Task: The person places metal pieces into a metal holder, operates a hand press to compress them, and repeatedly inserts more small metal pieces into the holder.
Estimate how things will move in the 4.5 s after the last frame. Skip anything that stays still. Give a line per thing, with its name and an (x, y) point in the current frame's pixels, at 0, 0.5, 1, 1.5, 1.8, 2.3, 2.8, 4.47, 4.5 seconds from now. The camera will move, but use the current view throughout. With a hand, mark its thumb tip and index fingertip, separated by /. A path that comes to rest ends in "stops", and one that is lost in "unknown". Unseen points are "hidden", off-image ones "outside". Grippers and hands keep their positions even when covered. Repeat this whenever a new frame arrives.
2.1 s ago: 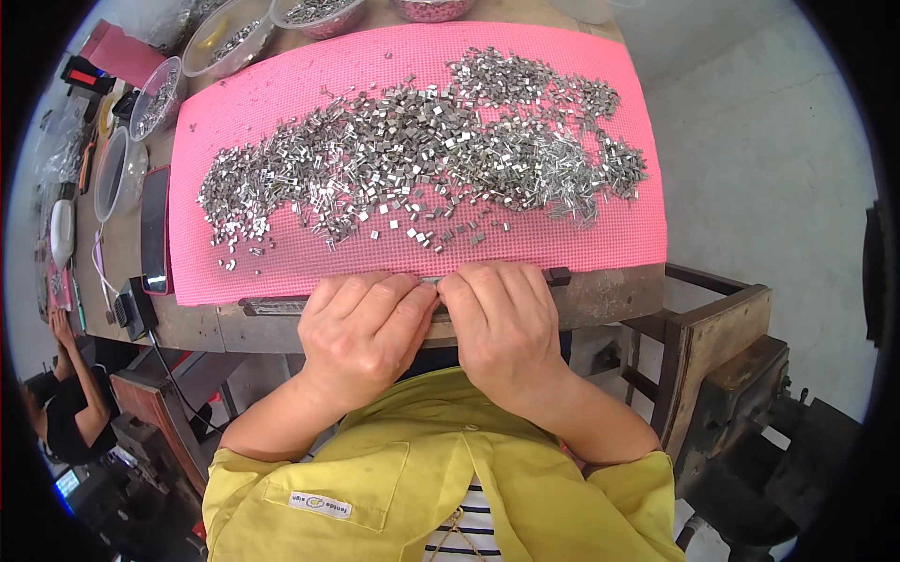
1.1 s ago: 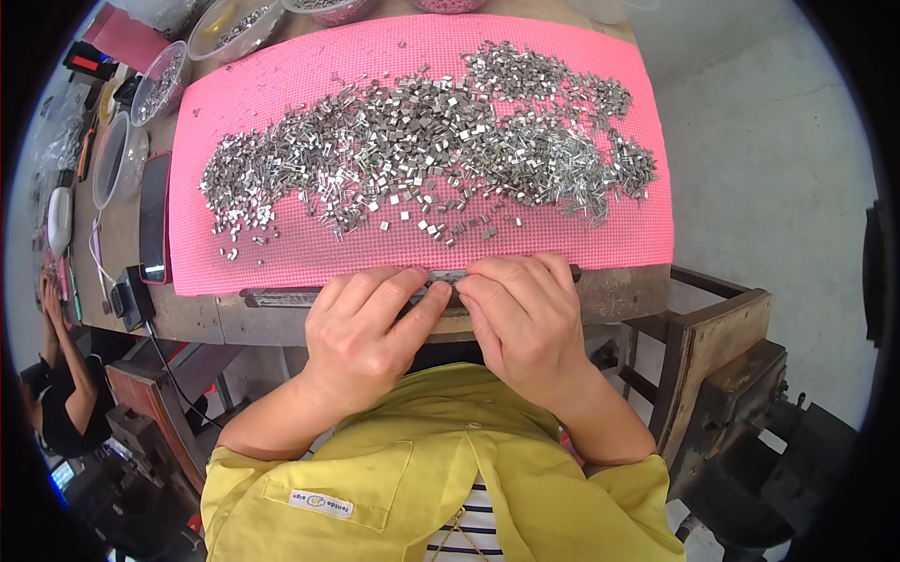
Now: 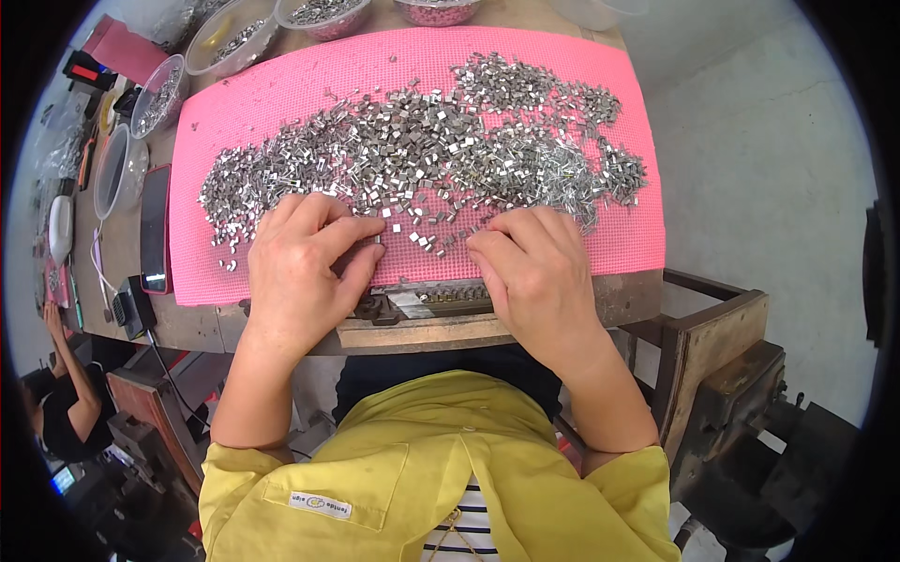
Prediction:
small silver metal piece: hidden hidden hidden (407, 237) (453, 302) (463, 292) hidden hidden hidden
left hand: (368, 245)/(368, 234) (371, 235)/(368, 221) (427, 239)/(423, 241) (393, 248)/(390, 243) (438, 303)/(436, 299) (442, 304)/(452, 293) (438, 307)/(449, 297) (386, 273)/(391, 240) (376, 265)/(381, 235)
right hand: (480, 256)/(476, 242) (463, 243)/(471, 241) (508, 240)/(512, 237) (502, 263)/(510, 258) (497, 301)/(503, 290) (479, 305)/(479, 289) (476, 306)/(479, 288) (495, 295)/(500, 282) (502, 290)/(506, 278)

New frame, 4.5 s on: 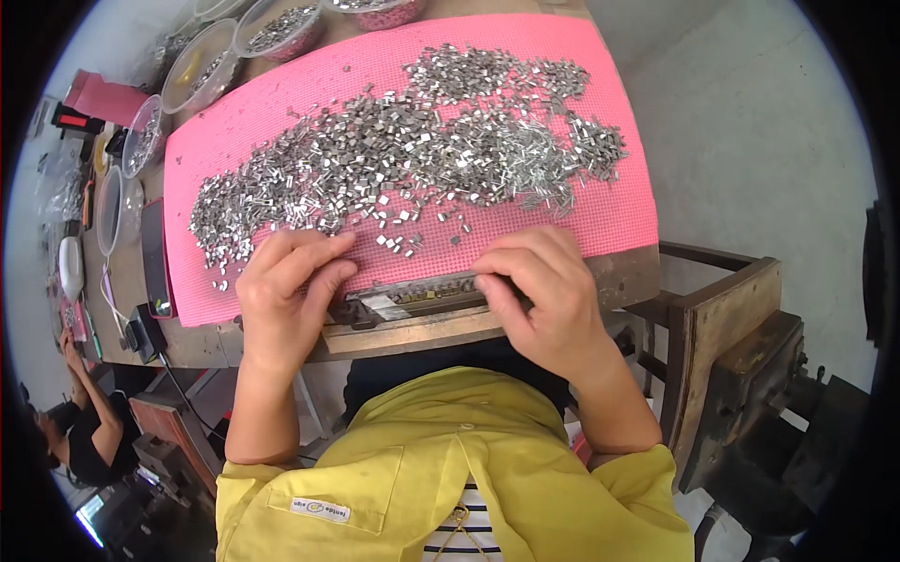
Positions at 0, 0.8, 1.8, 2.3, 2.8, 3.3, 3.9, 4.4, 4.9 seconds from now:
left hand: (356, 271)/(355, 242) (376, 243)/(378, 238) (360, 289)/(353, 282) (449, 298)/(456, 286) (449, 299)/(454, 285) (446, 302)/(453, 287) (447, 300)/(451, 284) (374, 330)/(371, 321) (279, 331)/(258, 308)
right hand: (481, 283)/(481, 270) (472, 249)/(472, 238) (513, 256)/(510, 250) (489, 284)/(488, 276) (484, 289)/(481, 279) (479, 300)/(478, 284) (477, 300)/(476, 283) (479, 294)/(481, 284) (442, 298)/(442, 294)

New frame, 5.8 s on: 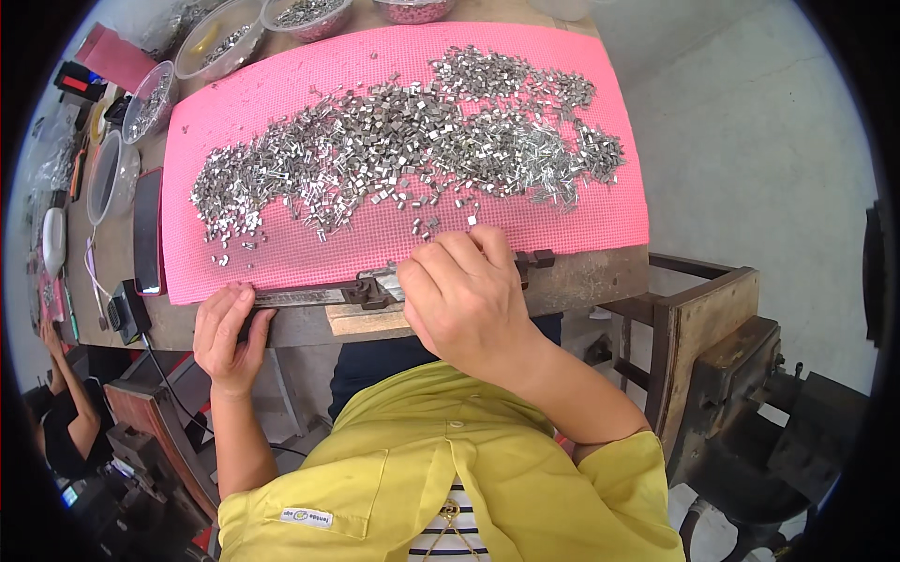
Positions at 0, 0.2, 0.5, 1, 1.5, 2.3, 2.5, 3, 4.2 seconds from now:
hinged metal holder with lever: (385, 285) (384, 287) (387, 286) (393, 287) (503, 276) (465, 288) stops
left hand: (263, 308)/(244, 288) (265, 308)/(222, 289) (267, 345)/(173, 373) (331, 397)/(217, 459) (465, 294)/(499, 264) (423, 309)/(438, 282) (426, 295)/(431, 259) (425, 213)/(457, 206) (431, 261)/(431, 254)
right hand: (419, 294)/(414, 282) (417, 291)/(413, 279) (423, 286)/(417, 276) (427, 281)/(425, 270) (525, 289)/(546, 243) (513, 321)/(517, 299) (541, 273)/(549, 253) (585, 193)/(588, 185) (592, 207)/(592, 195)

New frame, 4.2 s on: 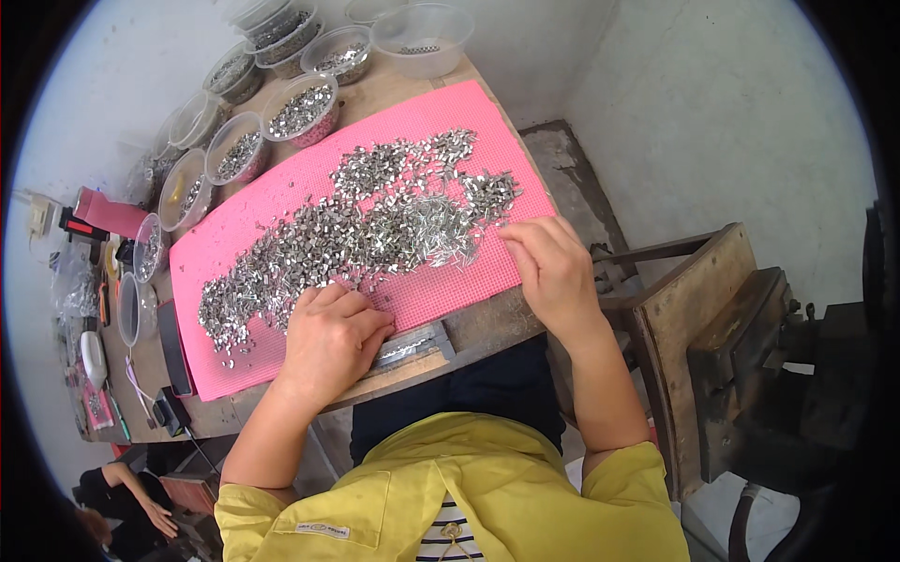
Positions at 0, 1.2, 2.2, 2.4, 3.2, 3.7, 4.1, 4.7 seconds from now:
left hand: (386, 331)/(383, 325) (393, 355)/(392, 348) (375, 287)/(368, 278) (377, 288)/(373, 282) (354, 305)/(345, 305) (357, 299)/(350, 297) (366, 280)/(363, 271) (357, 301)/(350, 293)
right hand: (513, 240)/(508, 230) (521, 251)/(519, 250) (470, 285)/(465, 279) (441, 321)/(436, 317) (440, 339)/(424, 331) (398, 281)/(394, 277) (435, 274)/(428, 267) (445, 319)/(441, 314)

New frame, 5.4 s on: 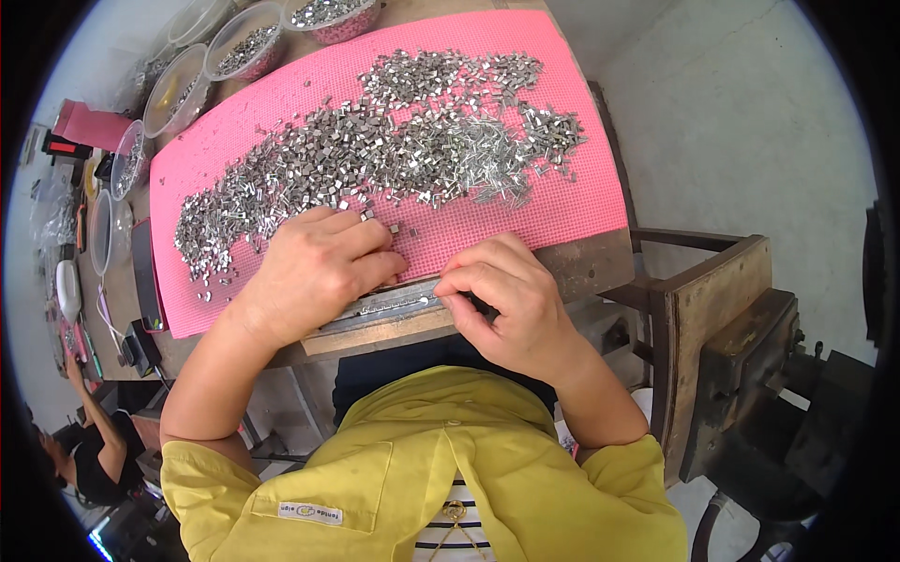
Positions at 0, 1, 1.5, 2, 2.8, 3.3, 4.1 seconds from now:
left hand: (378, 278)/(386, 265) (410, 297)/(415, 289) (421, 316)/(430, 288) unknown
right hand: (452, 296)/(453, 292) (473, 267)/(457, 235) (477, 263)/(459, 241) (505, 256)/(487, 240) (467, 257)/(440, 233) (294, 246)/(261, 222) (364, 273)/(332, 263)

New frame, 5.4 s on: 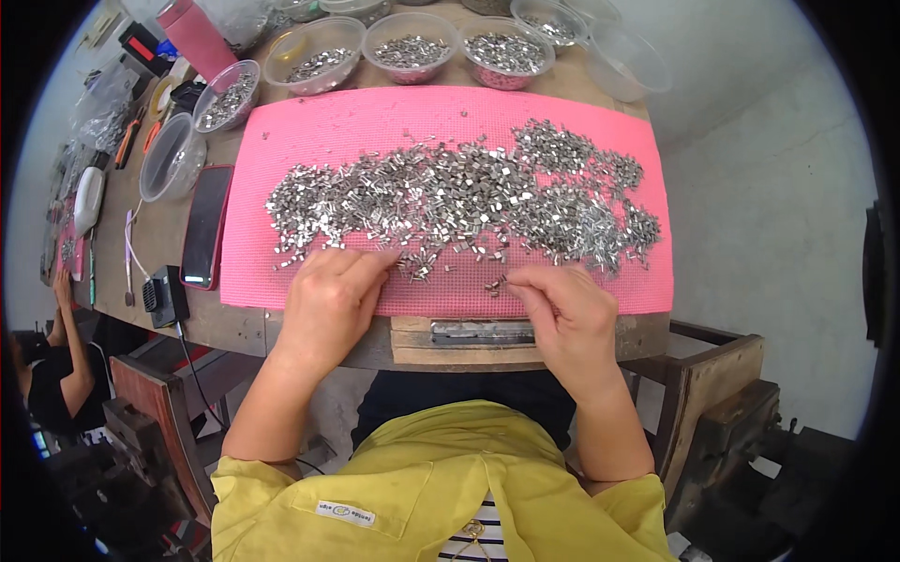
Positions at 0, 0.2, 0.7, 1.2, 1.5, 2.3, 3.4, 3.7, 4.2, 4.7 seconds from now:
left hand: (379, 277)/(386, 264) (371, 268)/(362, 267) (354, 275)/(352, 269) (458, 339)/(462, 331) (456, 334)/(462, 329) (455, 335)/(462, 327) (374, 268)/(376, 254) (357, 280)/(358, 277) (378, 303)/(376, 292) (372, 300)/(375, 295)
right hand: (517, 286)/(512, 275) (538, 308)/(536, 299) (501, 337)/(501, 332) (493, 338)/(493, 330) (491, 345)/(490, 332) (530, 322)/(525, 296) (515, 280)/(512, 273) (535, 307)/(532, 295) (510, 336)/(508, 331) (504, 339)/(502, 327)

